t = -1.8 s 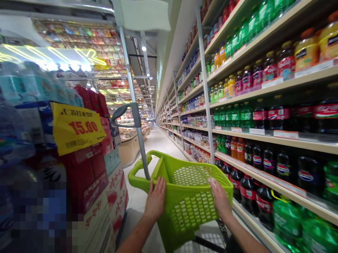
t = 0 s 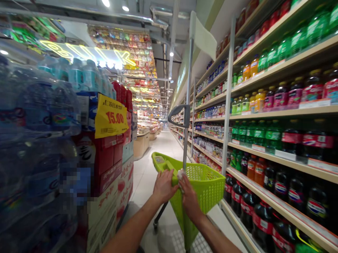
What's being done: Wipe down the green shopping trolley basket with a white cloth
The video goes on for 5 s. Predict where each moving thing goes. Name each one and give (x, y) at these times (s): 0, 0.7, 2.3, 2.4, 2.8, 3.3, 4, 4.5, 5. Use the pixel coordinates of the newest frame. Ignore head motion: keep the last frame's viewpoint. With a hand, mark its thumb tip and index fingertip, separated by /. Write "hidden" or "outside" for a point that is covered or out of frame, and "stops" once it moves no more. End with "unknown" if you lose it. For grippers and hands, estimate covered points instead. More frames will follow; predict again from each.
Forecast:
green shopping trolley: (193, 188) (189, 188) (189, 194) stops
white cloth: (181, 175) (197, 180) (181, 172) (174, 169) (194, 173) (192, 170) (178, 169) (171, 167) (170, 166)
left hand: (177, 185)/(174, 171) (185, 186)/(182, 174) (176, 174)/(181, 169) (171, 173)/(175, 167) (189, 180)/(193, 176) (191, 178)/(196, 174) (175, 172)/(180, 167) (170, 172)/(174, 167) (169, 172)/(174, 166)
right hand: (184, 188)/(178, 178) (202, 190)/(193, 176) (208, 179)/(206, 168) (207, 177)/(204, 168) (208, 176)/(205, 169) (208, 178)/(207, 168) stops

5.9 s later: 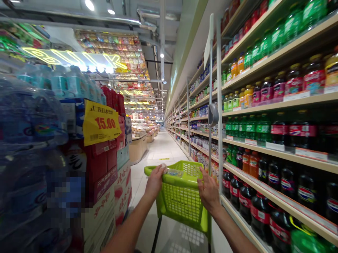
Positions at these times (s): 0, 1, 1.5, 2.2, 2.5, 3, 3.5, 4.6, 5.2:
green shopping trolley: (182, 192) (183, 191) (182, 192) (184, 193) (183, 193) (182, 193) (188, 196) (183, 198) (186, 198)
white cloth: (164, 168) (164, 168) (165, 166) (190, 172) (178, 170) (165, 167) (184, 175) (181, 182) (185, 182)
left hand: (166, 173)/(170, 167) (167, 173)/(171, 168) (164, 173)/(170, 167) (187, 182)/(193, 176) (176, 178)/(179, 172) (162, 168)/(165, 166) (180, 181)/(186, 174) (178, 186)/(182, 181) (183, 191)/(191, 182)
right hand: (199, 179)/(200, 167) (199, 175)/(201, 164) (194, 179)/(193, 168) (199, 180)/(199, 168) (197, 180)/(198, 168) (197, 178)/(197, 167) (204, 173)/(200, 170) (212, 183)/(207, 181) (216, 187)/(210, 183)

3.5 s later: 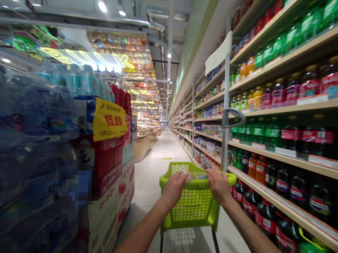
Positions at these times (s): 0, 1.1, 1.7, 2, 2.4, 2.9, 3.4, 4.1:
green shopping trolley: (191, 195) (186, 198) (189, 198) (190, 198) (193, 204) (197, 207) (198, 206) (199, 204)
white cloth: (187, 175) (184, 181) (189, 182) (204, 185) (179, 190) (178, 194) (174, 193) (171, 191)
left hand: (184, 180)/(190, 174) (181, 186)/(185, 180) (187, 190)/(194, 182) (201, 193)/(209, 186) (178, 198)/(183, 188) (173, 201)/(178, 192) (168, 203)/(175, 192) (170, 197)/(174, 189)
right hand: (208, 173)/(204, 171) (216, 184)/(212, 182) (220, 189)/(215, 184) (230, 186)/(228, 191) (219, 188)/(218, 186) (212, 198)/(212, 195) (210, 199)/(207, 191) (209, 202)/(205, 192)

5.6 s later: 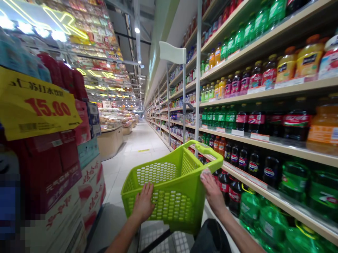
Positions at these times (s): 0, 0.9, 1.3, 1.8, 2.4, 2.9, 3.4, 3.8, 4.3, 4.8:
white cloth: (205, 173) (182, 185) (155, 189) (129, 207) (148, 208) (163, 191) (176, 180) (185, 172) (199, 175) (209, 166)
left hand: (150, 206)/(152, 184) (140, 210)/(146, 188) (129, 210)/(137, 190) (117, 212)/(126, 193) (122, 211)/(131, 193) (144, 208)/(152, 188) (157, 206)/(164, 186) (166, 203)/(173, 184) (169, 203)/(175, 183) (163, 205)/(167, 182)
right hand: (211, 189)/(201, 179) (189, 194)/(179, 189) (159, 204)/(150, 199) (124, 220)/(121, 217) (148, 216)/(141, 210) (165, 206)/(158, 199) (179, 196)/(171, 187) (189, 189)/(181, 181) (204, 192)/(195, 182) (210, 178)/(203, 168)

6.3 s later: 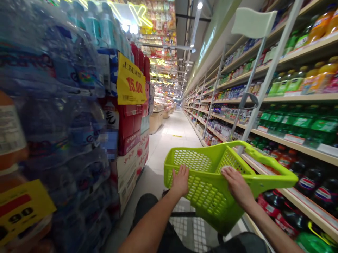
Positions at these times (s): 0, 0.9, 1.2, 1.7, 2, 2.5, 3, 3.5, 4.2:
green shopping trolley: (212, 181) (212, 180) (211, 179) (210, 178) (212, 178) (211, 174) (210, 169) (206, 161) (207, 158)
white cloth: (226, 170) (212, 169) (237, 166) (230, 166) (208, 170) (206, 169) (205, 169) (196, 161) (171, 156)
left hand: (186, 186)/(188, 168) (186, 186)/(190, 168) (185, 186)/(189, 168) (187, 184)/(189, 168) (212, 176)/(208, 158) (216, 176)/(219, 171) (201, 171)/(206, 166) (193, 165)/(199, 161) (169, 163)/(177, 154)
right hand: (234, 180)/(223, 172) (217, 178)/(208, 171) (239, 177)/(230, 166) (231, 175)/(223, 166) (206, 163)/(202, 160) (222, 168)/(220, 160) (218, 166)/(215, 162) (209, 162)/(210, 162) (206, 160)/(207, 163)

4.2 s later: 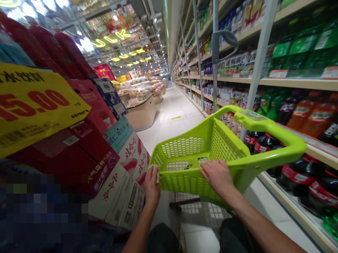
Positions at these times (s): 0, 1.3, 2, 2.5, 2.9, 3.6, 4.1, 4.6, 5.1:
green shopping trolley: (202, 162) (195, 166) (199, 165) (199, 164) (201, 165) (201, 164) (202, 165) (203, 165) (206, 164)
white cloth: (155, 172) (180, 172) (181, 175) (189, 172) (262, 155) (257, 159) (244, 161) (258, 160) (308, 156)
left hand: (156, 181)/(162, 165) (174, 182)/(183, 170) (176, 187)/(184, 172) (186, 187)/(188, 171) (188, 185)/(190, 169) (190, 184)/(192, 168) (193, 186)/(195, 168) stops
right hand: (201, 167)/(203, 169) (202, 172)/(205, 172) (206, 174)/(208, 172) (192, 182)/(188, 171) (273, 166)/(261, 156) (277, 174)/(259, 164) (256, 174)/(243, 165) (259, 173)/(257, 158) (304, 170)/(292, 158)

